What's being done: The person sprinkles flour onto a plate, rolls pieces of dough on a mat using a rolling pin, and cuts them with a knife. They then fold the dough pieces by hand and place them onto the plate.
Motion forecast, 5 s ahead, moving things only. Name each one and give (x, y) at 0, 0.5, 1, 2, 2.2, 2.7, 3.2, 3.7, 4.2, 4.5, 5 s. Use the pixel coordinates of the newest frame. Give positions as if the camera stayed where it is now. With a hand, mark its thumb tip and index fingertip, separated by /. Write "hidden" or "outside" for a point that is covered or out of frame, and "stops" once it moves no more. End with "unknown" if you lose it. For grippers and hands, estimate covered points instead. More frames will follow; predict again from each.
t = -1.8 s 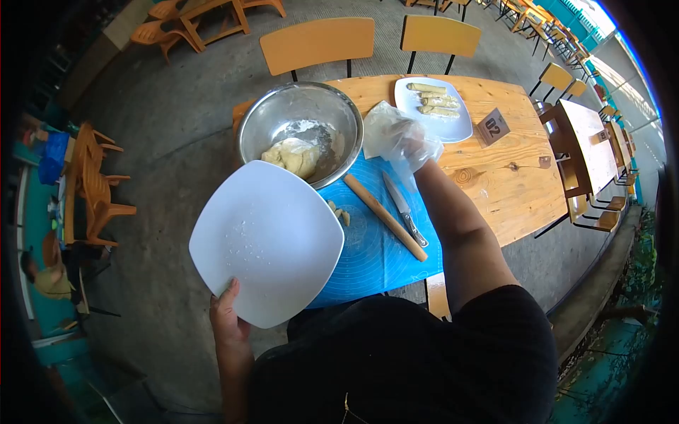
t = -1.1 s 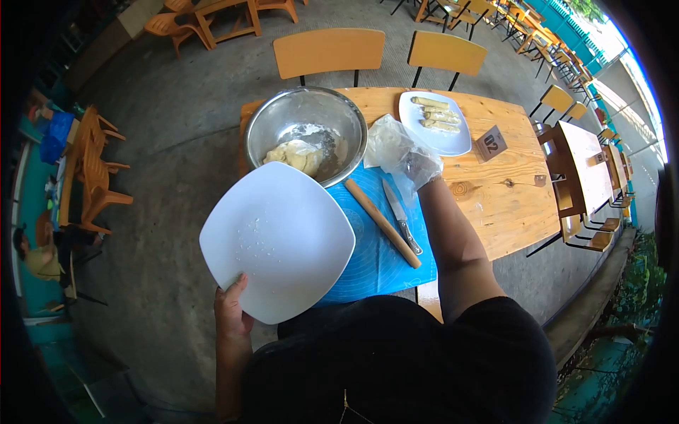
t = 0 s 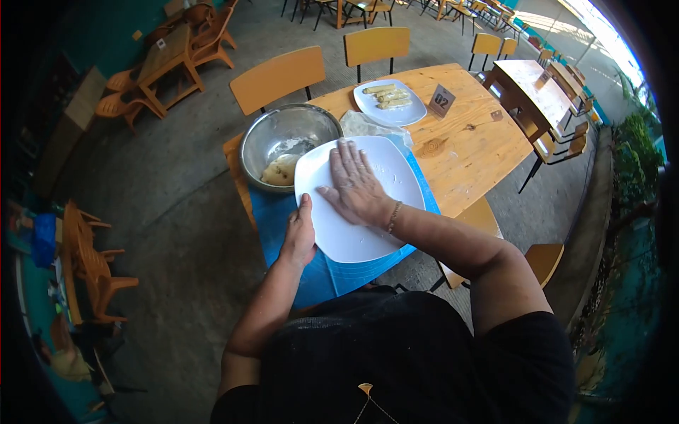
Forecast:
white square plate: (360, 199) (338, 195) (336, 205) (352, 206) (354, 219) (324, 189) (342, 196) (406, 192) (463, 185) (450, 177) (448, 175)
left hand: (302, 190)/(320, 188) (282, 190)/(305, 184) (283, 206)/(304, 198) (291, 197)/(315, 191) (294, 202)/(320, 200) (271, 192)/(295, 185) (298, 198)/(313, 195) (367, 199)/(374, 197) (382, 172)/(370, 169) (393, 157)/(371, 140) (377, 134)/(365, 115)
right hand: (324, 189)/(336, 152) (339, 207)/(357, 165) (345, 219)/(357, 180) (306, 233)/(308, 196) (322, 203)/(330, 164) (338, 246)/(357, 205) (329, 255)/(323, 223) (453, 181)/(448, 182) (491, 175)/(487, 175) (474, 157)/(477, 153) (359, 129)/(354, 124)

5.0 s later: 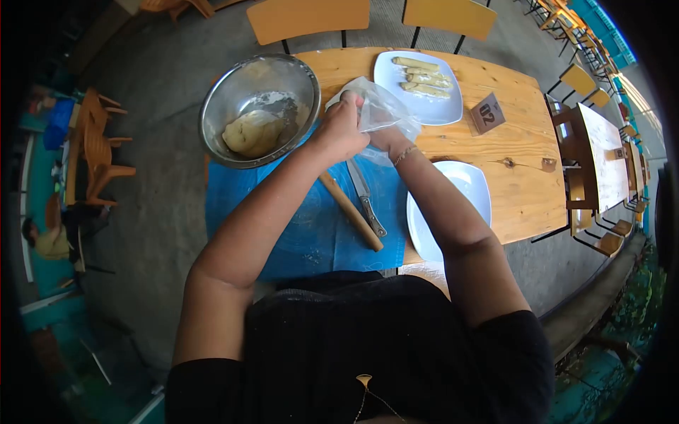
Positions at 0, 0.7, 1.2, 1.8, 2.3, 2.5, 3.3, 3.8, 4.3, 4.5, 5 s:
clear plastic bag of flour: (378, 114) (379, 118) (383, 120) (373, 131) stops
wooden rolling pin: (349, 209) (349, 209) (349, 209) (349, 209) (349, 209) (349, 209) (315, 177) (317, 197) (319, 207) (323, 210) (336, 229)
left hand: (361, 129)/(357, 98) (362, 123)/(366, 96) (364, 127)/(361, 98) (218, 215)/(223, 207) (238, 236)/(239, 232) (247, 233)/(244, 227) (265, 224)/(263, 212) (276, 224)/(278, 215) (291, 208)/(296, 200) (298, 194)/(303, 183) (318, 235)/(315, 224)
right hand: (350, 109)/(350, 100) (357, 117)/(356, 106) (379, 115)/(377, 114) (273, 208)/(277, 212) (293, 242)/(282, 229) (295, 239)/(281, 223) (319, 198)/(315, 176) (328, 202)/(322, 189) (324, 201)/(329, 195) (328, 203)/(332, 196) (334, 228)/(342, 218)

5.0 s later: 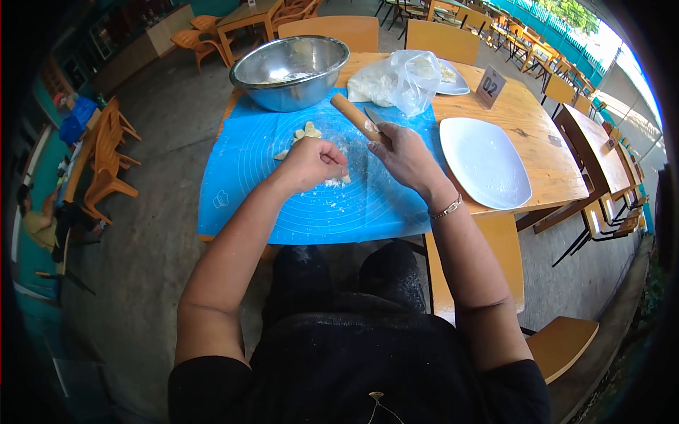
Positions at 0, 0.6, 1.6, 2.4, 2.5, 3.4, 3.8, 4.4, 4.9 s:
wooden rolling pin: (373, 131) (341, 168) (332, 172) (336, 190) (340, 186) (355, 169) (354, 164) (346, 172) (346, 178)
piece of dough: (343, 177) (327, 182) (320, 188) stops
left hand: (346, 168)/(342, 160) (322, 192)/(315, 184) (312, 190)/(321, 166) (315, 204)/(316, 183) (317, 196)/(317, 175) (320, 155)/(319, 142) (310, 150)/(316, 136) (308, 164)/(313, 154) (332, 150)/(327, 131)
right hand: (369, 144)/(377, 140) (358, 169)/(362, 158) (342, 191)/(338, 170) (343, 200)/(336, 178) (343, 190)/(338, 172) (351, 144)/(357, 119) (361, 123)/(371, 107) (362, 168)/(356, 157) (341, 147)/(355, 125)

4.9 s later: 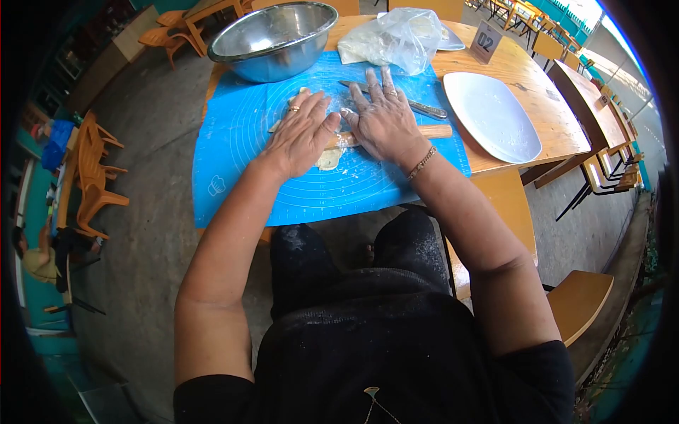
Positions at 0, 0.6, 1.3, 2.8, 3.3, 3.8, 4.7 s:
wooden rolling pin: (363, 138) (368, 152) (374, 170) (357, 117) (355, 140) (360, 146) (368, 191)
left hand: (337, 111)/(325, 94) (341, 143)/(321, 116) (335, 185)/(315, 135) (322, 126)/(313, 112) (316, 146)/(307, 131) (340, 126)/(316, 100) (328, 206)/(318, 172)
right hand: (345, 108)/(356, 84) (351, 135)/(366, 102) (366, 170)/(376, 128) (371, 123)/(368, 106) (358, 140)/(353, 131) (349, 126)/(363, 95) (383, 193)/(373, 165)

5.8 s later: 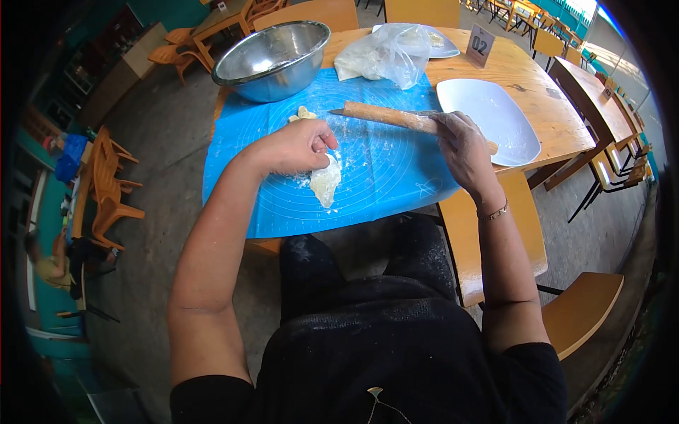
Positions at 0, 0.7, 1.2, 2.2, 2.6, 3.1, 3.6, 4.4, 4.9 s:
wooden rolling pin: (419, 123) (428, 120) (414, 120) (360, 180) (350, 161) (361, 127) stops
kitchen knife: (339, 111) (339, 111) (339, 111) (339, 111) (339, 111) (339, 111) (382, 102) (342, 202) (335, 205)
piece of dough: (325, 180) (347, 168) (338, 180) (314, 191) stops
left hand: (326, 156)/(330, 145) (353, 151)/(354, 137) (320, 184)/(310, 172) (310, 222)/(299, 185) (302, 181)/(278, 151) (291, 168)/(280, 150) (310, 189)/(308, 181) (298, 191)/(296, 169) (306, 190)/(312, 172)
right hand: (445, 133)/(434, 115) (455, 136)/(448, 115) (438, 134)/(428, 115) (372, 184)/(357, 167) (351, 152)/(350, 137) (365, 101)/(383, 111) (397, 110)/(393, 97) (395, 211)/(372, 183) (380, 220)/(356, 186)

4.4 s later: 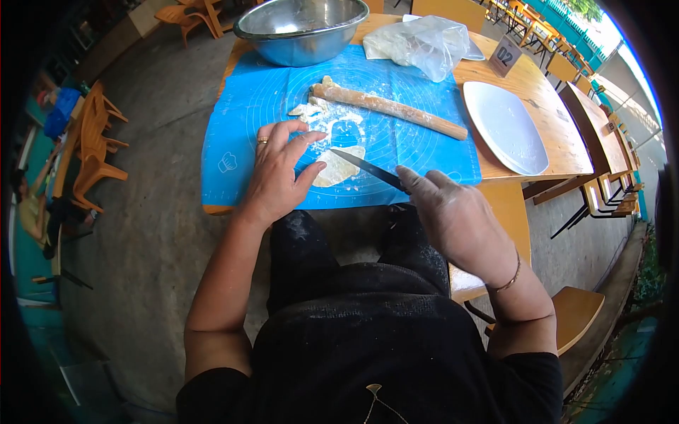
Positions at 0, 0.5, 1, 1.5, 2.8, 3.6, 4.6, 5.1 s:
kitchen knife: (387, 178) (379, 181) (415, 198) (405, 131) stops
piece of dough: (338, 166) (338, 166) (338, 166) (338, 166) (354, 155) (347, 151) (491, 129) (491, 131)
left hand: (318, 162)/(320, 138) (325, 163)/(334, 145) (322, 164)/(332, 146) (342, 148)/(341, 140) (361, 166)/(352, 142) (361, 140)/(352, 140) (432, 147)/(424, 124) (340, 163)/(336, 148)
right hand: (428, 197)/(409, 165) (410, 204)/(390, 165) (449, 221)/(429, 190) (429, 147)/(406, 129) (398, 145)/(385, 139) (368, 158)/(359, 142) (495, 115)/(492, 120) (510, 126)/(513, 126)

